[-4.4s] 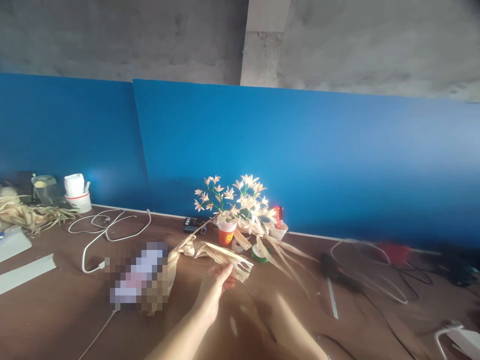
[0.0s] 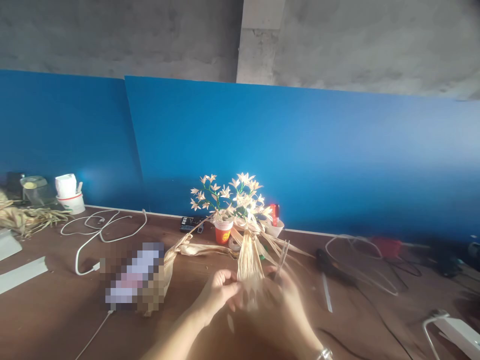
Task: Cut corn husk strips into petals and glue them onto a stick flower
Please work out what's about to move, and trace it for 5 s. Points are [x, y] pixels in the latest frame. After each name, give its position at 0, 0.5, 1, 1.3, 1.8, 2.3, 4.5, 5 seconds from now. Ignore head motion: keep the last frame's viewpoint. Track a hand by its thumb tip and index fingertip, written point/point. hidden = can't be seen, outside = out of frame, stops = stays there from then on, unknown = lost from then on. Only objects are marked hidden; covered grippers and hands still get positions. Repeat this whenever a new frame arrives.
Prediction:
wide dried corn husk: [250, 268] [234, 285] [234, 282] [235, 286] [237, 289] [246, 275] [216, 263] [245, 278]
metal scissors: [279, 268] [268, 275] [267, 276] [266, 277] [267, 279] [270, 280] hidden [266, 274]
left hand: [247, 283]/[243, 287] [243, 272]/[241, 270] [239, 271]/[237, 273] [246, 277]/[245, 280] [246, 277]/[244, 277] [242, 273]/[228, 281] [229, 269]/[227, 263] [230, 264]/[253, 270]
right hand: [262, 277]/[265, 276] [251, 288]/[255, 284] unknown

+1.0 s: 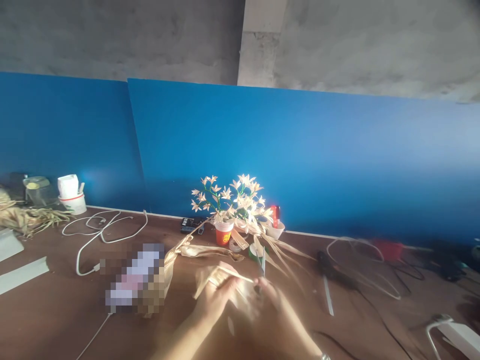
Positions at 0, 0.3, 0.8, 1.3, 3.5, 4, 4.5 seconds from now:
wide dried corn husk: [235, 284] [235, 288] [238, 291] [246, 277] [217, 264] [245, 280] [235, 283]
left hand: [239, 273]/[237, 274] [246, 278]/[245, 282] [247, 279]/[244, 279] [243, 275]/[228, 282] [229, 271]/[227, 265] [231, 266]/[253, 271] unknown

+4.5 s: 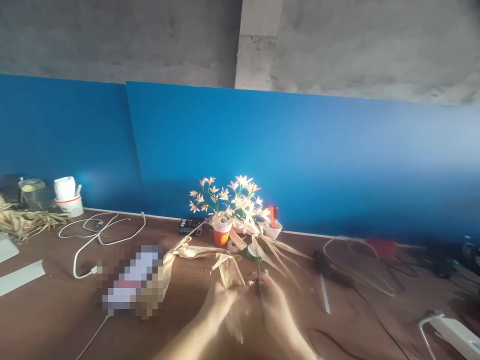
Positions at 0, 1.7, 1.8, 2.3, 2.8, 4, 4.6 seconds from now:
wide dried corn husk: [233, 283] [212, 267] [211, 267] [215, 270] [215, 269] [216, 273] [217, 273]
metal scissors: [259, 280] [255, 281] [246, 292] [243, 297] [243, 294] hidden [246, 304]
right hand: [248, 288]/[251, 285] [249, 294]/[247, 295] [243, 302]/[241, 311] [238, 306]/[240, 326] [238, 306]/[248, 334] unknown

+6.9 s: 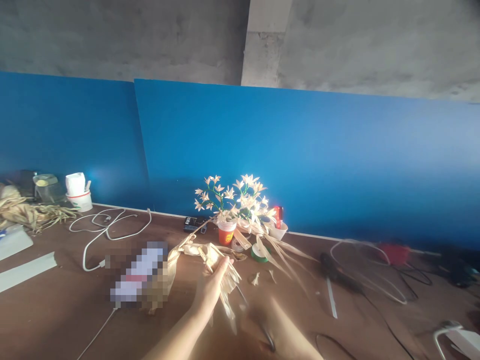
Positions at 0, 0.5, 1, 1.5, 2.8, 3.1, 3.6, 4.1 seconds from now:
wide dried corn husk: [220, 269] [218, 270] [216, 271] [215, 262] [221, 271] [223, 272] [207, 254] [200, 252]
metal scissors: [248, 307] [247, 312] [246, 313] [253, 302] [252, 305] [256, 306] [276, 291] hidden
left hand: [231, 257]/[231, 259] [224, 257]/[228, 259] [223, 258]/[226, 259] [227, 252]/[229, 258] [235, 264]/[235, 271] [233, 267]/[232, 277] [218, 255]/[218, 263] [206, 250]/[207, 271]
right hand: [242, 319]/[247, 332] [238, 308]/[240, 328] [232, 316]/[231, 324] [249, 323]/[256, 338] [250, 332]/[256, 337] [255, 323]/[255, 320] [282, 301]/[277, 299] unknown

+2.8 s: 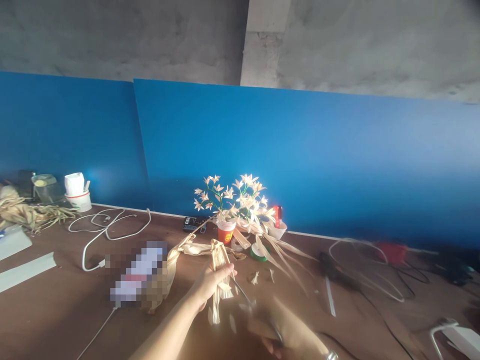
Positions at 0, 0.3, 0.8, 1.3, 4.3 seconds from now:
wide dried corn husk: [221, 270] [223, 270] [208, 251] [202, 250] [235, 281]
metal scissors: [251, 304] [256, 305] [275, 290] hidden hidden
long tapered corn husk: [283, 252] [283, 252] [283, 252] [283, 252] [307, 259]
left hand: [234, 263]/[235, 271] [233, 266]/[232, 276] [218, 255]/[217, 263] [206, 250]/[207, 270] [323, 267]/[310, 269]
right hand: [249, 331]/[256, 335] [255, 321]/[255, 319] [281, 300]/[277, 298] unknown

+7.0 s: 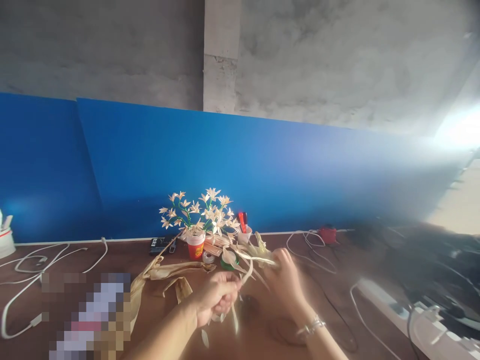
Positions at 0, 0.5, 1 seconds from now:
long tapered corn husk: [264, 256] [256, 253] [249, 258]
narrow corn husk strip: [243, 281] [166, 271] [235, 306]
left hand: [241, 283]/[233, 286] [176, 284]/[173, 290] [218, 284]/[222, 292]
right hand: [272, 267]/[275, 266] [248, 254]/[250, 247] [272, 263]/[269, 260]

